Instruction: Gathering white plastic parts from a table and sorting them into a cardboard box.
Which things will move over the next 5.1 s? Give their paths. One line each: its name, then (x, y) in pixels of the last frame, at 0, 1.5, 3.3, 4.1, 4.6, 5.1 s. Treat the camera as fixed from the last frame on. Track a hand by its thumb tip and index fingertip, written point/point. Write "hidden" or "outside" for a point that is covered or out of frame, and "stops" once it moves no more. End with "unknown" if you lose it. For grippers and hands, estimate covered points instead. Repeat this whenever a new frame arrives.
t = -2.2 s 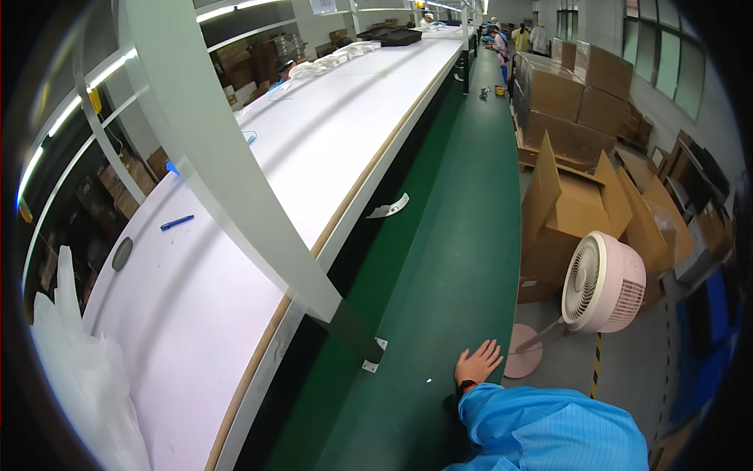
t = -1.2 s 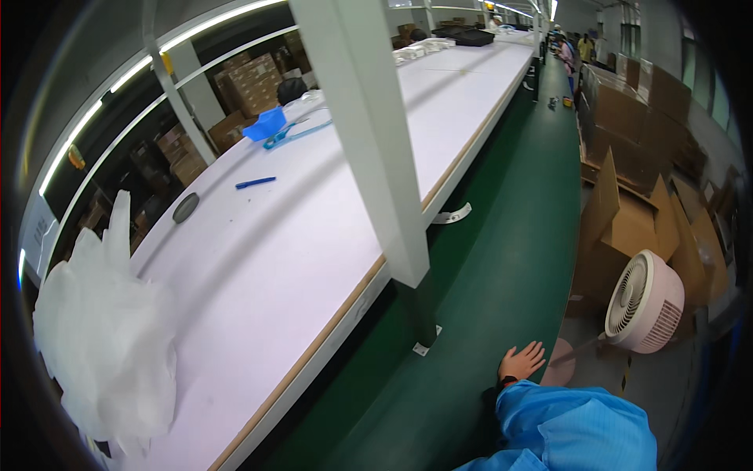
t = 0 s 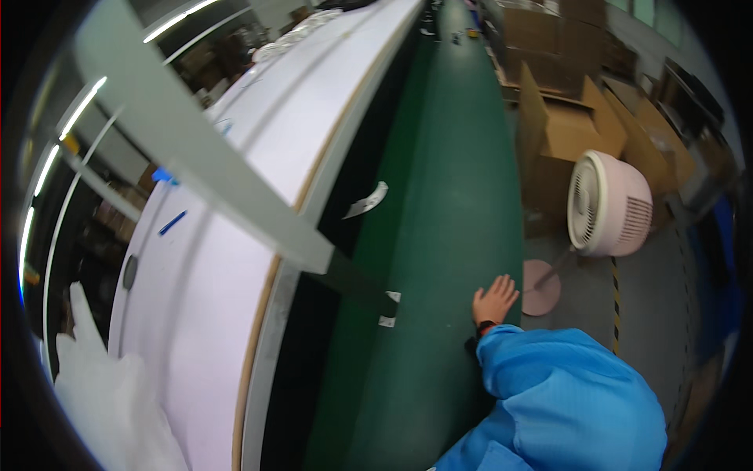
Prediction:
left hand: (338, 469)/outside (355, 454)/(341, 463) (371, 461)/(358, 470) unknown

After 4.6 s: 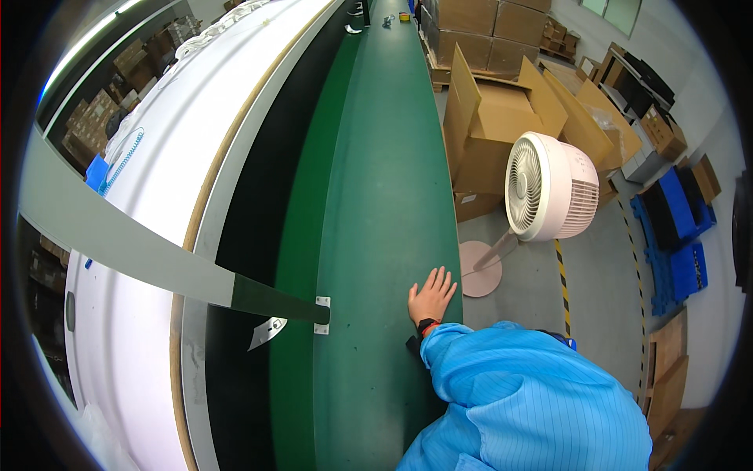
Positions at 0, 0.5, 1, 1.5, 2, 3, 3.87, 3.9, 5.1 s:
curved white plastic part: (268, 331) (268, 331) (268, 331) (268, 331) (268, 331) (310, 367) hidden hidden hidden

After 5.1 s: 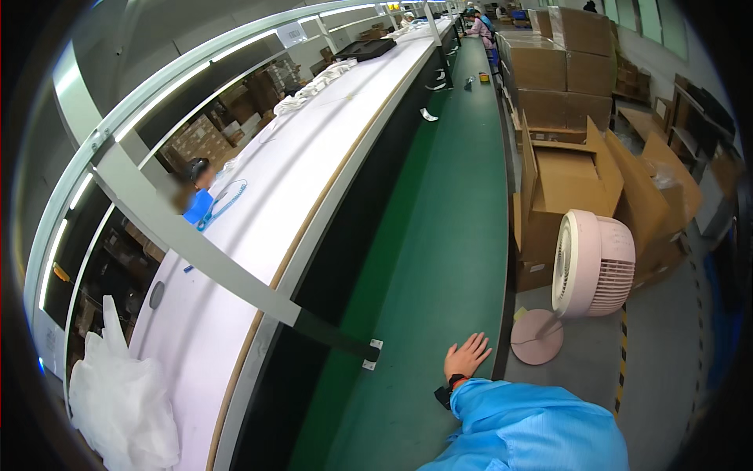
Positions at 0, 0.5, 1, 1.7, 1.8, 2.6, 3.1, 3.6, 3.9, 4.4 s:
curved white plastic part: hidden hidden outside outside outside (414, 459) (437, 449) (395, 453) stops
left hand: outside outside outside outside outside (423, 453)/(414, 443) (440, 445)/(438, 437) (405, 455)/(394, 449) (401, 459)/(388, 455) (401, 459)/(402, 455)

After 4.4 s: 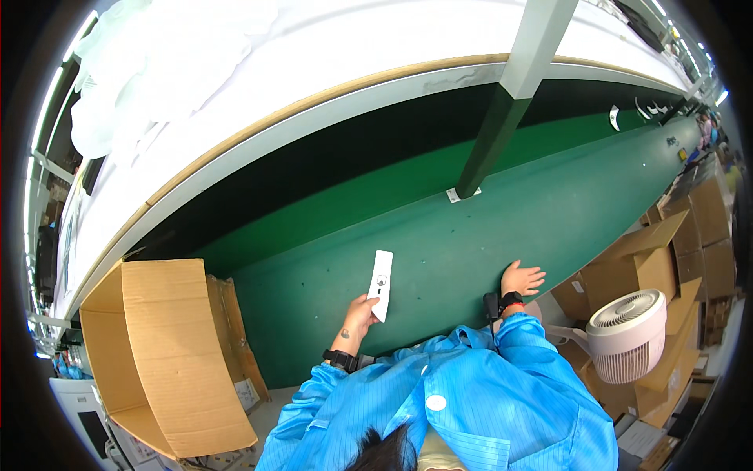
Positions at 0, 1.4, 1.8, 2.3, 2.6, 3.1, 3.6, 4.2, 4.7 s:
curved white plastic part: (381, 285) (426, 269) (443, 278) (404, 298) (401, 294) (408, 298) (430, 318) (432, 316) (434, 313)
left hand: (377, 297)/(380, 294) (420, 319)/(413, 307) (436, 337)/(434, 311) (408, 323)/(410, 307) (391, 297)/(402, 289) (397, 293)/(412, 295) (422, 319)/(428, 304) (423, 316)/(431, 300) (421, 320)/(430, 298)
right hand: (519, 261)/(542, 267) (427, 288)/(417, 266) (442, 306)/(430, 282) (417, 317)/(405, 294) (411, 317)/(394, 295) (423, 301)/(409, 289) (456, 277)/(435, 277) (454, 266)/(436, 288) (462, 257)/(439, 284)

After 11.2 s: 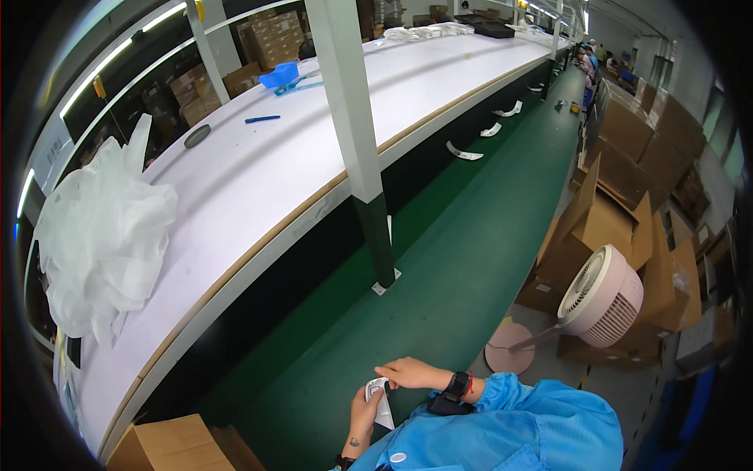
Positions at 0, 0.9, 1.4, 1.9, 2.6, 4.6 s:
curved white plastic part: (380, 400) (337, 363) (327, 362) (337, 309) (332, 295) (369, 382)
curved white plastic part: (389, 231) (389, 231) (389, 231) (389, 231) (343, 268) (380, 382)
left hand: (380, 389)/(380, 385) (330, 367)/(332, 355) (340, 353)/(335, 357) (346, 325)/(333, 318) (342, 309)/(329, 300) (381, 399)/(366, 390)
right hand: (376, 369)/(382, 379) (377, 383)/(377, 387) (364, 395)/(353, 379) (438, 309)/(442, 294) (437, 315)/(439, 299) (430, 322)/(439, 302)

